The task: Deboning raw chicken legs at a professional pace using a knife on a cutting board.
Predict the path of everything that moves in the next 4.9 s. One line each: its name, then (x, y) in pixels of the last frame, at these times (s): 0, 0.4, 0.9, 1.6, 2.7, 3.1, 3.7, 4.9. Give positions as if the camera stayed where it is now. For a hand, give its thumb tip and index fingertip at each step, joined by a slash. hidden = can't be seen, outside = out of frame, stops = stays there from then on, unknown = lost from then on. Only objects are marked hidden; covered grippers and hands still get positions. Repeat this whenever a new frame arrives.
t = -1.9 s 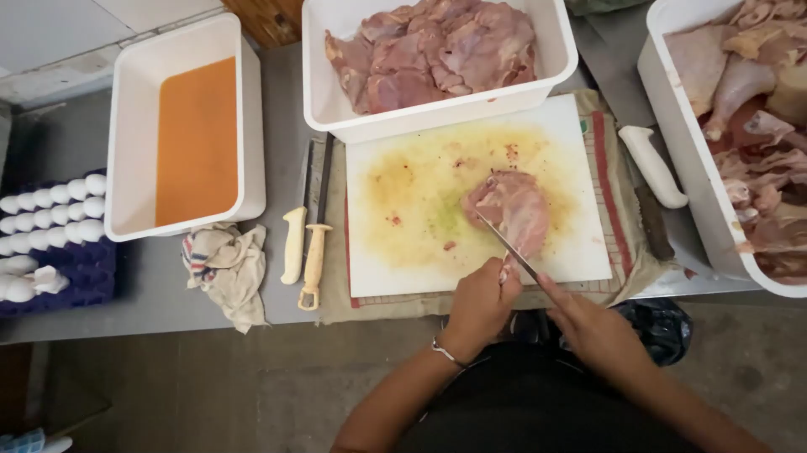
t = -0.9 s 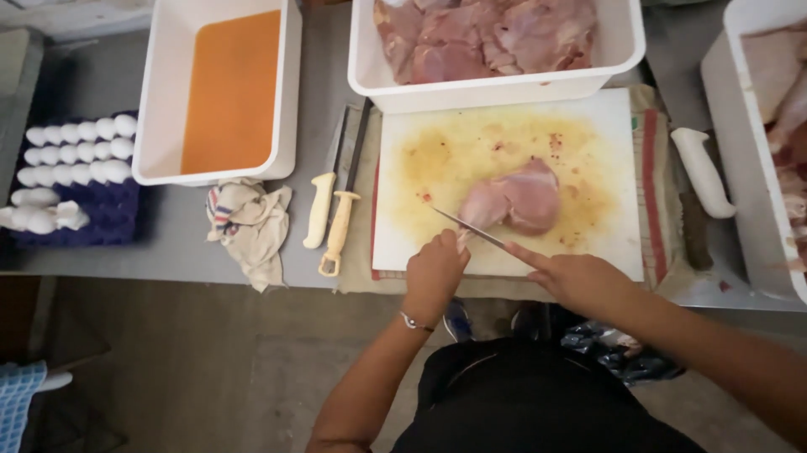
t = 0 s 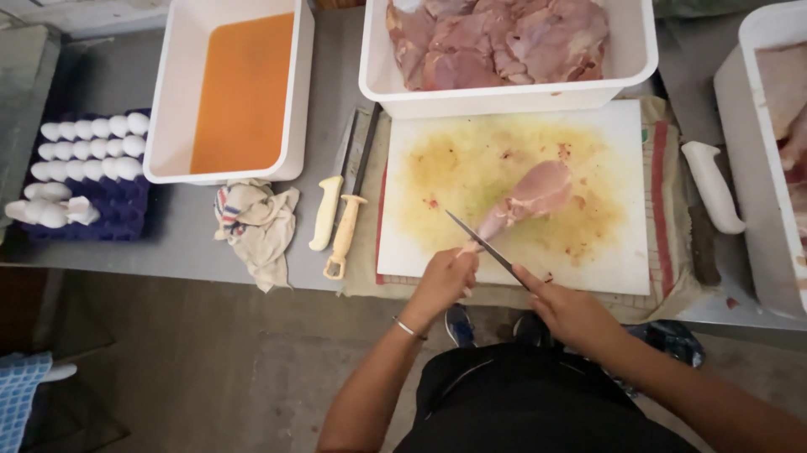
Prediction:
raw skinless chicken leg: (527, 199) (506, 196) (530, 222) (532, 211) (535, 214) (536, 213) (538, 213) (527, 206)
long boning knife with white handle: (498, 257) (510, 272) (629, 275) (582, 241) (631, 281) (583, 250) (601, 269) (548, 213)
left hand: (472, 256)/(477, 273) (472, 250)/(477, 265) (598, 342)/(597, 317) (541, 237)/(552, 230) (551, 240)/(557, 234) (544, 236)/(549, 233) (541, 240)/(553, 231) (512, 230)/(521, 224)
right hand: (532, 303)/(516, 265) (544, 315)/(528, 279) (641, 323)/(656, 315) (650, 316)/(600, 252) (699, 357)/(661, 292) (696, 319)/(600, 260) (687, 339)/(621, 283) (672, 235)/(558, 212)

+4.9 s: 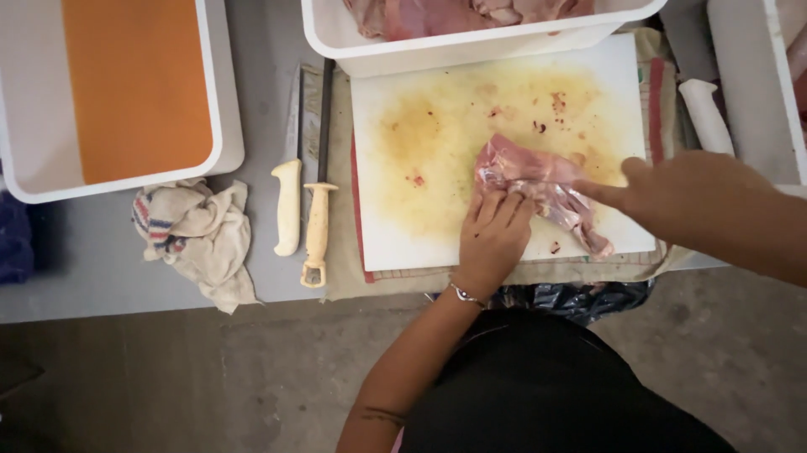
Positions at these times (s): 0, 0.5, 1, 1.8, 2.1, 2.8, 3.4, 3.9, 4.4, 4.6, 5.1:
raw skinless chicken leg: (536, 180) (541, 179) (548, 183) (574, 185) (563, 171) (568, 169) (567, 170) (572, 182) (570, 175) (570, 177) (588, 191)
long boning knife with white handle: (557, 184) (555, 188) (585, 215) (702, 263) (628, 219) (598, 203) (597, 212) (646, 244) (596, 221) (594, 232) (654, 294)
left hand: (521, 209)/(531, 201) (530, 199)/(531, 196) (512, 213)/(529, 200) (569, 184)/(563, 159) (562, 196)/(531, 192) (543, 200)/(524, 201) (544, 201)/(522, 203) (560, 204)/(539, 206) (542, 209)/(528, 208) (541, 210)/(528, 208) (547, 220)/(539, 202)
right hand: (700, 198)/(569, 182) (675, 236)/(565, 188) (696, 286)/(615, 231) (728, 327)/(716, 263) (669, 275)/(646, 223) (689, 246)/(612, 205) (697, 254)/(599, 208) (792, 298)/(667, 244) (663, 285)/(611, 223) (679, 302)/(614, 238) (739, 347)/(661, 298)

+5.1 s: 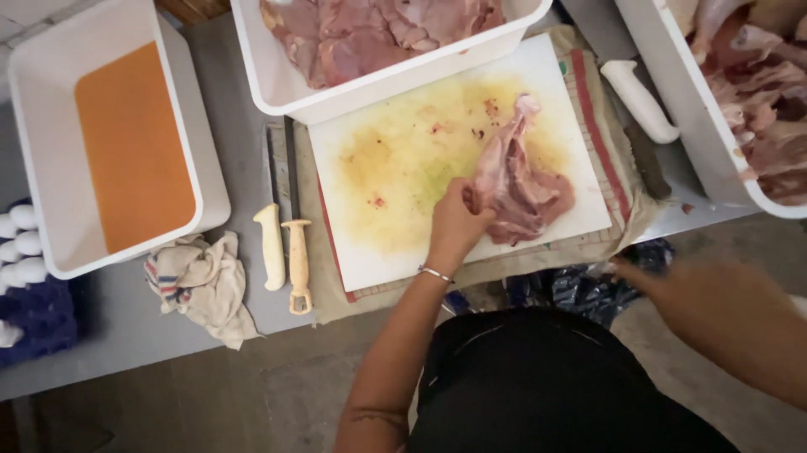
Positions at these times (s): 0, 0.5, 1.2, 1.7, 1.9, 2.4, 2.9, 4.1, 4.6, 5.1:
raw skinless chicken leg: (520, 180) (517, 187) (475, 172) (483, 174) (490, 174) (510, 181) (512, 173) (495, 170) (487, 171) (477, 161)
long boning knife with white handle: (605, 263) (588, 248) (509, 196) (513, 202) (531, 222) (587, 243) (691, 224) (641, 231) (587, 213) (519, 150)
left hand: (489, 213)/(479, 199) (484, 170)/(462, 169) (448, 203)/(447, 204) (461, 209)/(460, 216) (466, 210)/(467, 215) (521, 236)/(521, 236) (584, 216)/(560, 192) (539, 188)/(539, 156) (527, 202)/(526, 169) (524, 191)/(526, 175)
right hand: (692, 300)/(613, 266) (673, 295)/(610, 248) (599, 251)/(534, 202) (595, 248)/(537, 213) (607, 263)/(551, 230) (643, 279)/(594, 233) (682, 261)/(705, 207) (639, 271)/(635, 260) (626, 274)/(610, 227) (562, 204)/(539, 164)

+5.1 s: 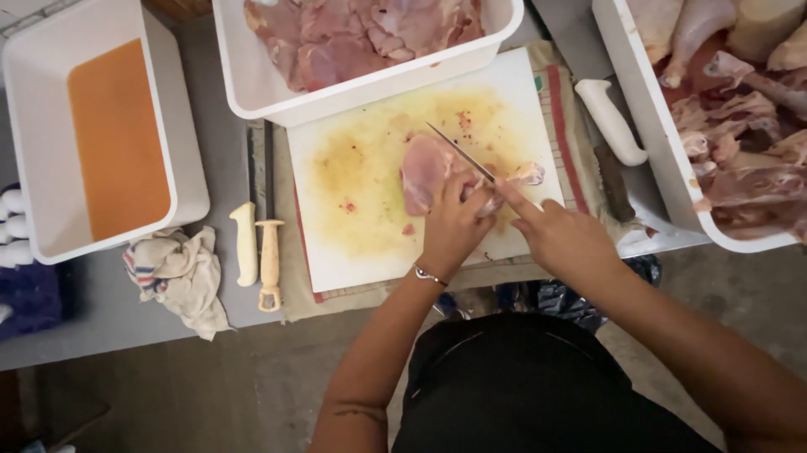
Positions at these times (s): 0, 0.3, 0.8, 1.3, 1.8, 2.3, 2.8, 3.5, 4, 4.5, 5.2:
raw skinless chicken leg: (444, 174) (442, 167) (439, 166) (435, 165) (426, 164) (428, 163) (430, 165) (432, 169) stops
long boning knife with white handle: (479, 167) (527, 204) (568, 237) (544, 215) (502, 193) (485, 208) (497, 227) (520, 216) (530, 217) (499, 221) (506, 229)
left hand: (489, 205)/(489, 190) (481, 198)/(490, 180) (479, 188)/(475, 174) (470, 187)/(470, 169) (447, 193)/(436, 170) (439, 191)/(431, 168) (440, 194)/(438, 183) (446, 204)/(442, 184) (460, 195)/(449, 187) (461, 199)/(450, 195) (448, 200)/(433, 202)
right hand: (516, 224)/(497, 183) (559, 261)/(544, 217) (591, 294)/(585, 242) (561, 263)/(556, 216) (545, 242)/(522, 204) (506, 252)/(495, 208) (533, 286)/(520, 240) (540, 271)/(534, 224) (549, 274)/(545, 227) (515, 269)/(508, 224) (525, 271)/(513, 228)

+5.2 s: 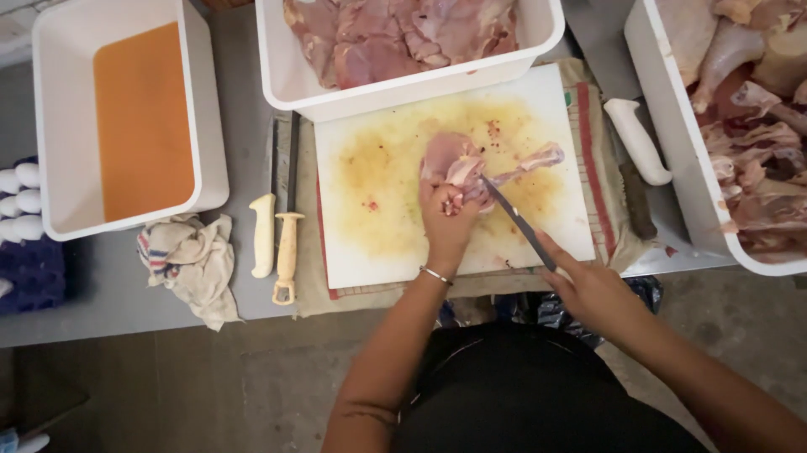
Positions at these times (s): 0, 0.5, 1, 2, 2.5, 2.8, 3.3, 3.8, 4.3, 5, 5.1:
raw skinless chicken leg: (464, 171) (458, 183) (466, 193) (454, 228) (494, 218) (498, 221) (484, 227) (447, 235) (479, 222) (505, 219) (506, 220)
long boning knife with white handle: (530, 235) (559, 252) (512, 250) (528, 260) (546, 244) (532, 230) (526, 241) (566, 254) (553, 230) (526, 215) (508, 190)
left hand: (475, 202)/(461, 204) (475, 209)/(458, 206) (468, 181)/(477, 160) (430, 215)/(435, 215) (487, 213)/(482, 202) (489, 221)/(488, 210) (472, 232)/(467, 220) (440, 244)/(429, 216) (483, 240)/(481, 212) (511, 236)/(498, 229) (516, 235)/(500, 231)
right hand: (547, 278)/(535, 235) (582, 303)/(571, 250) (544, 316)/(531, 265) (559, 316)/(549, 272) (587, 309)/(570, 258) (589, 298)/(553, 242) (615, 300)/(548, 258) (623, 313)/(587, 264) (582, 288)/(568, 237) (547, 271)/(542, 229) (530, 253)/(524, 212)

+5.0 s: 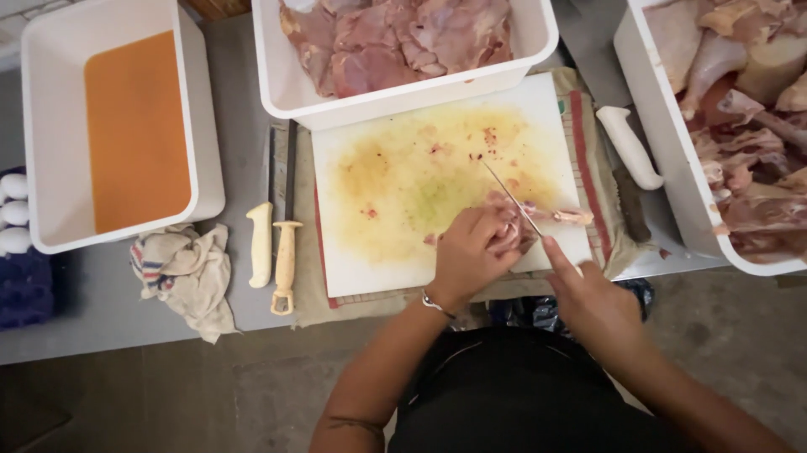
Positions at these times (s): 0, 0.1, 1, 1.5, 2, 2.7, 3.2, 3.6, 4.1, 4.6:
raw skinless chicken leg: (511, 224) (511, 224) (519, 222) (532, 220) (530, 214) (534, 210) (515, 213) (506, 215) (472, 232) (468, 209)
long boning knife with white handle: (530, 220) (511, 195) (560, 235) (550, 213) (571, 233) (572, 217) (561, 233) (558, 230) (577, 230) (547, 241)
left hand: (516, 241)/(504, 234) (521, 240)/(507, 236) (512, 237)/(506, 191) (528, 234)/(528, 205) (515, 222)/(506, 178) (522, 219)/(519, 187) (486, 223)/(494, 208) (477, 212)/(484, 187) (458, 227)/(472, 201) (478, 227)/(480, 223)
right hand: (552, 275)/(545, 233) (534, 257)/(528, 217) (572, 289)/(572, 247) (575, 283)/(569, 232) (595, 298)/(590, 253) (609, 283)/(597, 234) (597, 286)/(577, 240) (595, 280)/(574, 238) (591, 285)/(591, 234) (570, 296)/(563, 250)

